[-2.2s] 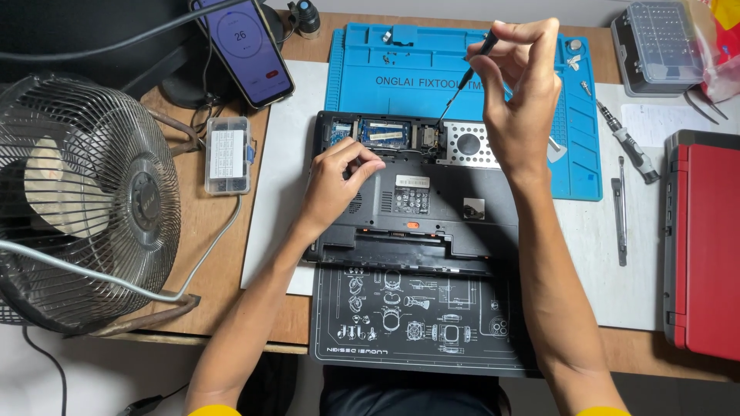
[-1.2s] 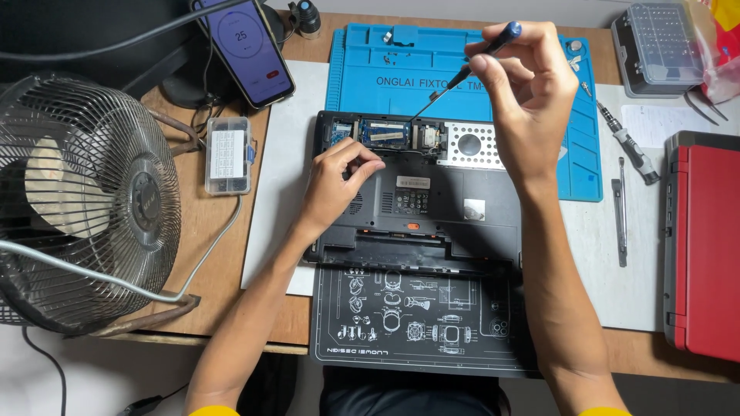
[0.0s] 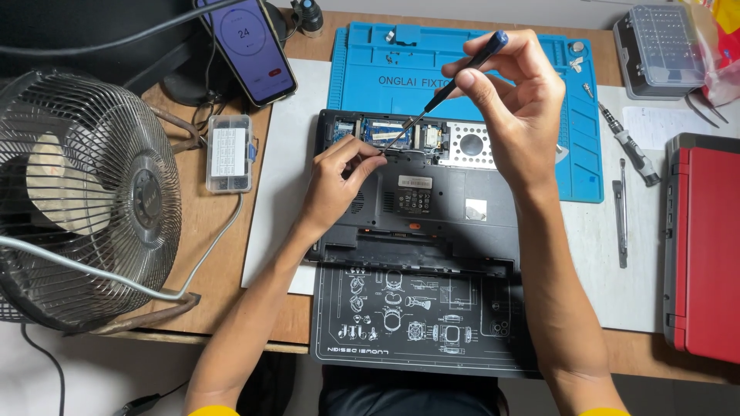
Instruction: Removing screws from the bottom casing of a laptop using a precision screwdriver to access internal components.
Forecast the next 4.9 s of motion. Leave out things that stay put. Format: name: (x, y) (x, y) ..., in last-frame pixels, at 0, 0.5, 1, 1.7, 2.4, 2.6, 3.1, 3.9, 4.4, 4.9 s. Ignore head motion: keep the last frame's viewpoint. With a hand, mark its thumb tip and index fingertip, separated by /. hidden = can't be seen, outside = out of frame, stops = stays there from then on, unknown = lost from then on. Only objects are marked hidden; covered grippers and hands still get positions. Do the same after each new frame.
precision screwdriver with dark blue handle: (447, 90) (422, 97) (348, 72) (355, 74) (344, 68) (352, 76) (356, 75) (355, 71) (358, 78) (354, 72)
left hand: (383, 160)/(379, 161) (385, 163)/(377, 163) (316, 119)/(329, 115) (329, 128)/(336, 117) (331, 129)/(338, 120) stops
right hand: (458, 72)/(478, 58) (431, 80)/(482, 35) (357, 57)/(370, 28) (349, 62)/(368, 32) (343, 62)/(346, 32) (342, 64)/(360, 37) (356, 54)/(366, 36) (352, 57)/(360, 34) (344, 64)/(367, 44) (350, 59)/(362, 39)

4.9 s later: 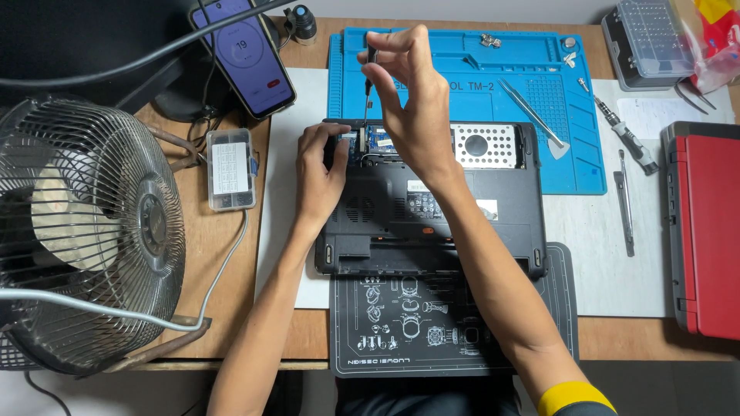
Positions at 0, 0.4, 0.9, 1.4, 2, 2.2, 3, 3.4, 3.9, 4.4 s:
precision screwdriver with dark blue handle: (369, 82) (366, 82) (370, 83) (481, 39) (474, 37) (477, 37) (453, 47) (447, 49) (456, 37) (434, 48)
left hand: (342, 139)/(349, 131) (341, 140)/(348, 133) (343, 142)/(349, 134) (347, 139)/(351, 129) (405, 90)/(395, 50) (406, 95)/(391, 50) (391, 71)/(389, 56) (356, 83)/(360, 67) (368, 99)/(368, 78) (378, 111)/(378, 90)
right hand: (363, 69)/(377, 49) (359, 74)/(369, 42) (358, 77)/(365, 56) (491, 16)/(495, 7) (487, 36)/(479, 25) (482, 36)/(471, 28) (464, 49)/(451, 42) (453, 49)/(446, 38) (472, 19)/(472, 15) (449, 25)/(448, 16)

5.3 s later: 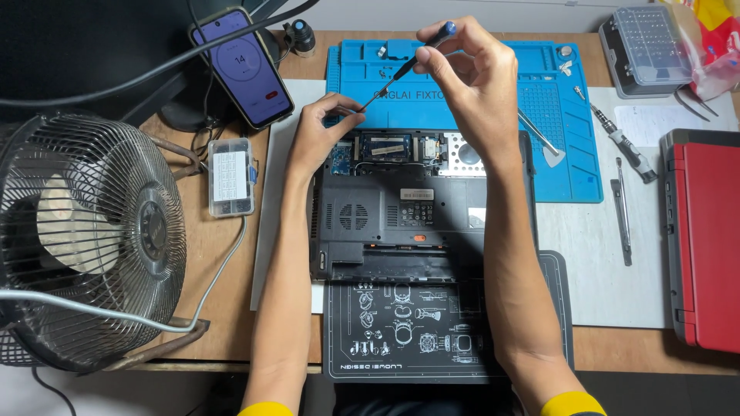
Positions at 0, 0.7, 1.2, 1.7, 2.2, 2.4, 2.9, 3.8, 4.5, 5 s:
precision screwdriver with dark blue handle: (407, 67) (404, 71) (404, 73) (399, 72) (358, 131) (357, 131) (355, 125) (303, 98) (285, 84) (296, 79)
left hand: (366, 115)/(366, 110) (369, 120)/(363, 115) (368, 122)/(366, 118) (357, 113)/(362, 89) (331, 92)/(349, 89) (330, 92)/(347, 88) (325, 89)/(346, 86) (269, 86)/(333, 90) (275, 84)/(338, 90) (280, 80)/(338, 90)
right hand: (417, 50)/(420, 39) (413, 53)/(417, 44) (409, 56)/(416, 48) (409, 54)/(415, 53) (354, 121)/(359, 110) (355, 119)/(363, 111) (352, 116)/(364, 109) (308, 86)/(322, 63) (282, 67)/(289, 45) (293, 62)/(294, 38)

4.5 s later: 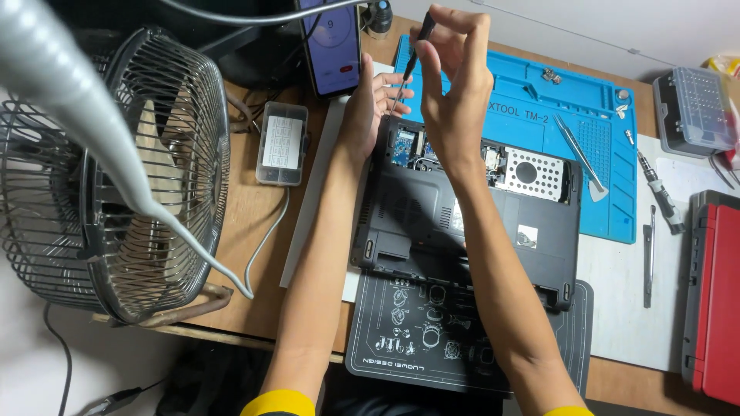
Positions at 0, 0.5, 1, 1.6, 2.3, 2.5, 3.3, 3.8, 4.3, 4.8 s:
precision screwdriver with dark blue handle: (413, 60) (420, 58) (419, 58) (417, 66) (414, 66) (421, 73) (532, 57) (522, 66) (535, 66) (508, 76)
left hand: (362, 58)/(413, 80) (365, 55)/(411, 80) (369, 55)/(411, 81) (369, 55)/(410, 80) (371, 57)/(385, 71) (373, 56)/(412, 81) (379, 59)/(416, 83) (387, 63)/(417, 82) (404, 76)/(417, 82) (428, 99)/(429, 99)
right hand: (416, 41)/(434, 20) (422, 40)/(435, 15) (420, 38)/(432, 12) (414, 41)/(434, 23) (404, 44)/(424, 29) (414, 46)/(439, 32) (557, 52)/(550, 44) (545, 60)/(539, 53) (564, 60)/(556, 54) (545, 63)/(533, 59)

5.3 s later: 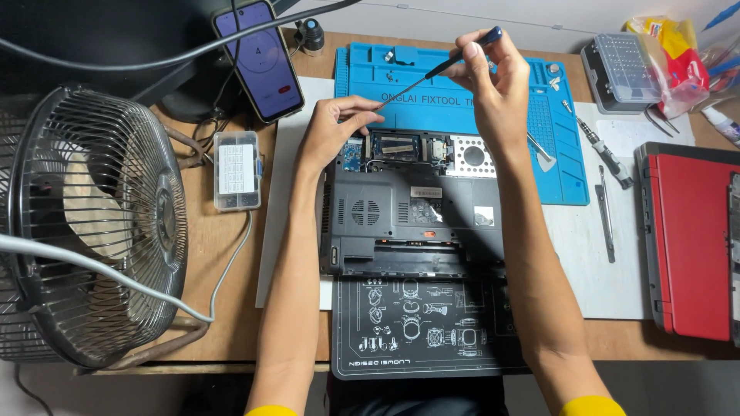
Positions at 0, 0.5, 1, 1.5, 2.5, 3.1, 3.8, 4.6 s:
precision screwdriver with dark blue handle: (439, 69) (422, 68) (379, 98) (346, 122) (343, 113) (339, 119) (377, 102) (446, 109)
left hand: (378, 112)/(384, 107) (380, 124)/(388, 99) (329, 79)/(351, 69) (323, 76)/(358, 80) (330, 79)/(360, 95) (331, 80)/(357, 90) (330, 81)/(359, 91) (341, 84)/(361, 92)
right hand: (467, 44)/(459, 45) (437, 49)/(445, 36) (380, 91)/(418, 51) (350, 122)/(359, 90) (340, 109)/(345, 88) (330, 117)/(340, 102) (377, 87)/(402, 64) (468, 116)/(465, 102)

